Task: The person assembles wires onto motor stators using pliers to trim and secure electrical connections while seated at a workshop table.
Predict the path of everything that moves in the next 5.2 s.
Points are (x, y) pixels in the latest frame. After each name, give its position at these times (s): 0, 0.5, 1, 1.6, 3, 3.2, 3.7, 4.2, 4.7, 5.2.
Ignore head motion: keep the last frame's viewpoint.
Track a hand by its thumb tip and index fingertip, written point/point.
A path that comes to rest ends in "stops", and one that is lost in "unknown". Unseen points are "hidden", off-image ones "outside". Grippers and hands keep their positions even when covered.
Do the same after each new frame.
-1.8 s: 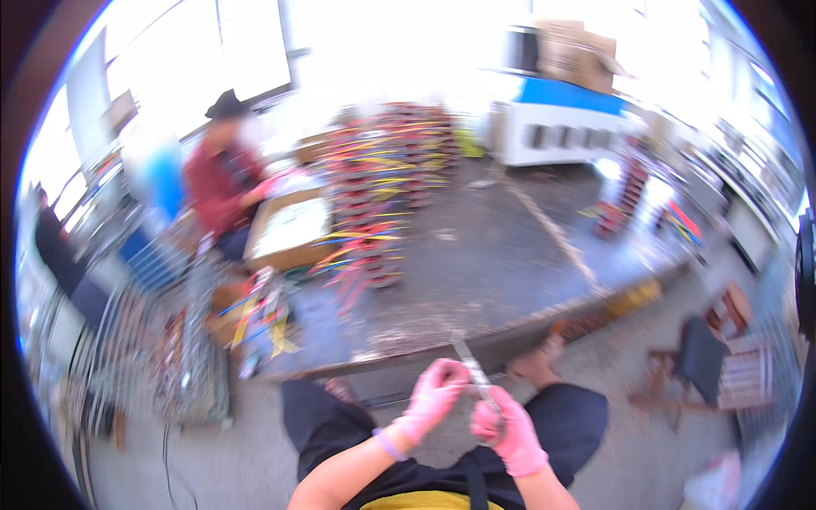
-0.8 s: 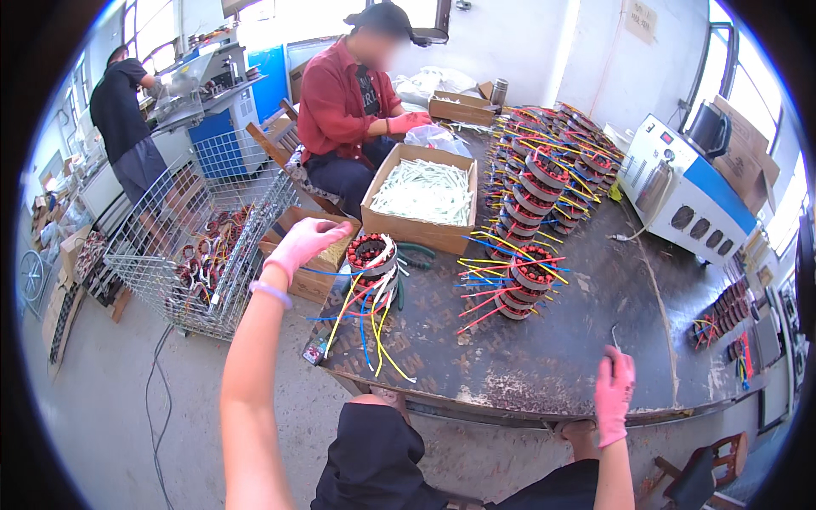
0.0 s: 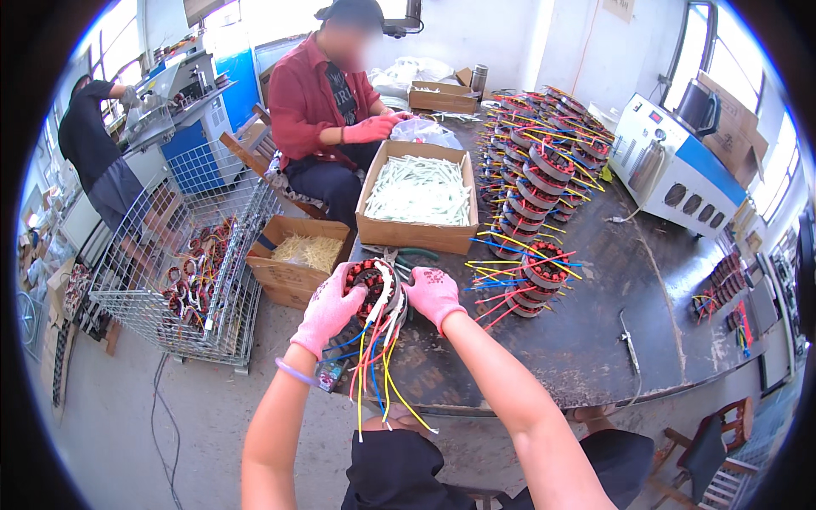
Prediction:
motor stator with red, blue and yellow leads: (370, 287) (370, 287) (481, 316) (517, 362) (530, 375) (533, 381) stops
green-handled cutting pliers: (405, 274) (409, 209) (574, 381) (570, 373) (557, 441) (546, 438) (542, 433) (541, 431) (542, 433) (533, 433)
left hand: (362, 288)/(357, 269) (362, 280)/(355, 260) (474, 293)/(482, 272) (522, 359)/(523, 328) (543, 362)/(536, 347) (545, 372)/(541, 356) stops
right hand: (393, 283)/(414, 281) (414, 229)/(430, 229) (588, 372)/(585, 366) (547, 403)/(576, 369) (548, 451)/(524, 445) (534, 456)/(509, 447) (530, 455)/(500, 440) (545, 431)/(501, 437) (550, 428)/(506, 438) (537, 434)/(497, 441)

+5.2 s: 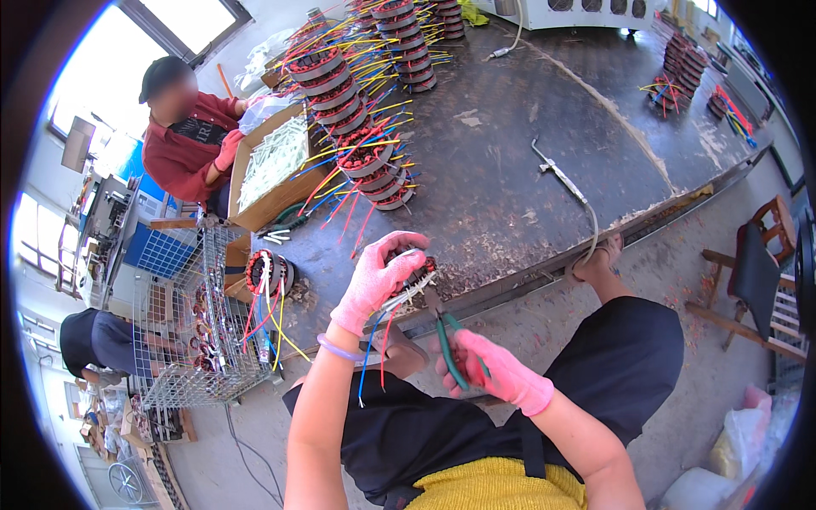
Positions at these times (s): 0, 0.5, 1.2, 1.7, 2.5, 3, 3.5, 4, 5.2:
green-handled cutting pliers: (446, 330) (438, 337) (434, 342) (433, 336) (620, 178) stops
left hand: (423, 255)/(426, 244) (428, 267)/(429, 250) (424, 271)/(426, 252) (426, 278)/(428, 258) (396, 245)/(387, 239) (404, 246)/(400, 240) (418, 251)/(418, 248) (421, 250)/(420, 248) (409, 246)/(400, 237)
right hand: (461, 328)/(430, 348) (461, 324)/(419, 348) (457, 330)/(410, 358) (458, 319)/(406, 347) (613, 196)/(638, 176) (433, 273)/(428, 257) (434, 305)/(432, 283) (438, 318)/(432, 306) (441, 310)/(438, 296)

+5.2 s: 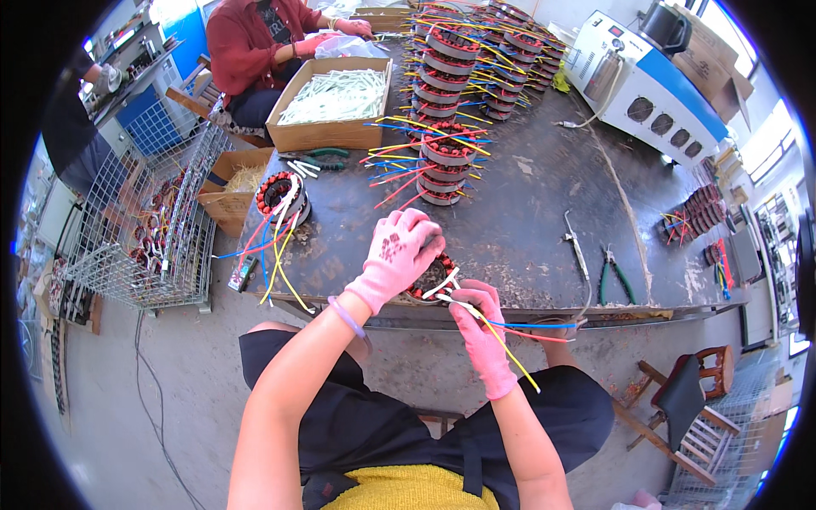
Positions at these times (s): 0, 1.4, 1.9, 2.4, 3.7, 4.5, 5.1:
motor stator with red, blue and yellow leads: (431, 277) (427, 274) (428, 274) (428, 278) (422, 276) (428, 281) (466, 350)
green-handled cutting pliers: (613, 273) (613, 273) (613, 273) (613, 273) (615, 271) (546, 359) (527, 382)
short white insulating sleeve: (440, 286) (331, 259) stops
left hand: (439, 244)/(436, 233) (339, 259)/(329, 246) (418, 315)/(435, 306) (429, 302)/(449, 248) (427, 312)/(437, 245) (448, 306)/(429, 230) (426, 328)/(487, 305)
right hand: (448, 314)/(452, 301) (446, 312)/(448, 296) (456, 279)/(455, 275) (448, 311)/(421, 327) (601, 284)/(637, 280) (532, 388)/(511, 362) (514, 421)/(489, 382)

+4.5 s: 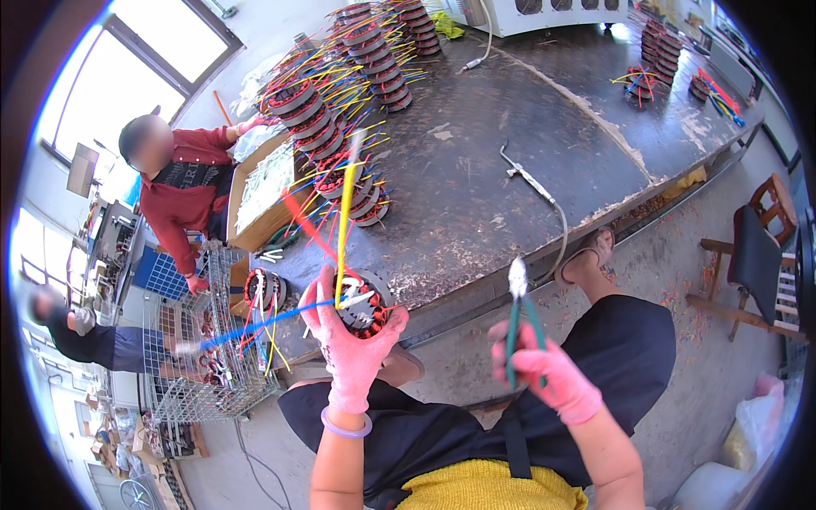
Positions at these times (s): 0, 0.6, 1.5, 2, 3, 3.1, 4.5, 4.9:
motor stator with red, blue and yellow leads: (360, 305) (378, 358) (353, 335) (357, 338) (370, 336) (369, 337) (391, 289) (398, 297)
green-handled cutting pliers: (523, 319) (495, 361) (474, 377) (451, 376) (453, 368) (455, 377) (592, 182) (575, 186)
left hand: (399, 314)/(330, 268) (304, 358)/(406, 303) (395, 345)/(332, 300) (395, 340)/(330, 294) (405, 344)/(346, 296) (402, 345)/(347, 297) (414, 310)/(385, 256) (417, 325)/(401, 263)
right hand: (515, 357)/(494, 336) (504, 400)/(483, 364) (474, 416)/(468, 380) (446, 421)/(448, 379) (451, 400)/(444, 394) (457, 402)/(447, 395) (592, 202)/(610, 171) (446, 319)/(437, 346)

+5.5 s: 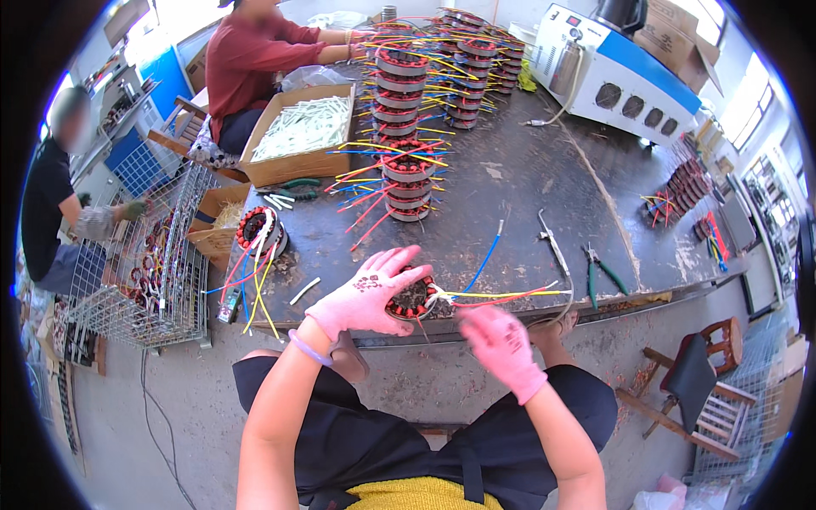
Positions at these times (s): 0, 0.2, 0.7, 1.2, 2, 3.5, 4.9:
motor stator with red, blue and yellow leads: (409, 295) (409, 293) (426, 300) (417, 298) stops
left hand: (410, 323)/(426, 266) (416, 282)/(419, 258) (424, 286)/(431, 272) (418, 292)/(429, 263) (408, 297)/(409, 285) (414, 280)/(425, 255) (406, 330)/(424, 275)
right hand: (458, 333)/(456, 318) (453, 299)/(442, 282) (444, 286)/(437, 283) (433, 272)/(418, 269) (445, 291)/(446, 282) (433, 279)/(430, 291) (452, 301)/(459, 308)

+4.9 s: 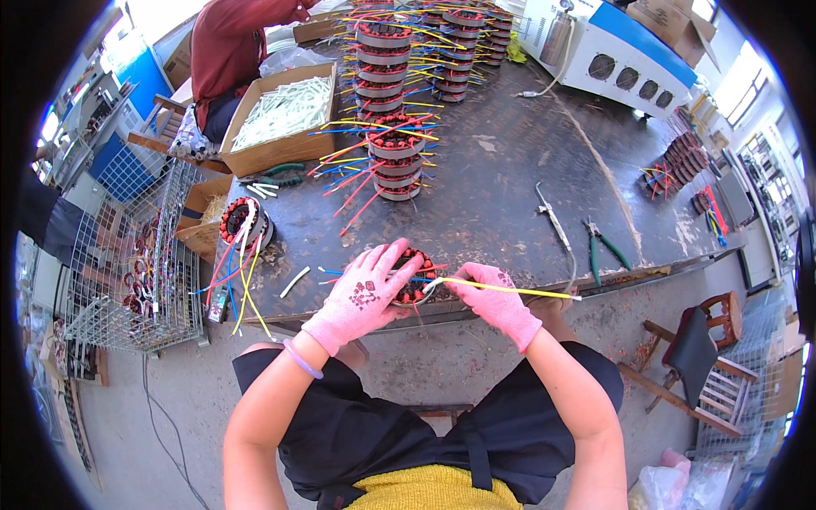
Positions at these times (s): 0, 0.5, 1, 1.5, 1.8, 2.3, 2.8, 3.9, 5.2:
motor stator with red, blue and yellow leads: (408, 277) (405, 274) (409, 277) (405, 274) (407, 273) (410, 274) (409, 275) (412, 277) (452, 359)
right hand: (450, 282)/(458, 288) (439, 271)/(436, 259) (433, 259)/(419, 257) (425, 289)/(423, 275) (432, 296)/(433, 285) (448, 291)/(443, 293) (452, 291)/(461, 300) (454, 290)/(459, 287) (502, 339)/(487, 330)

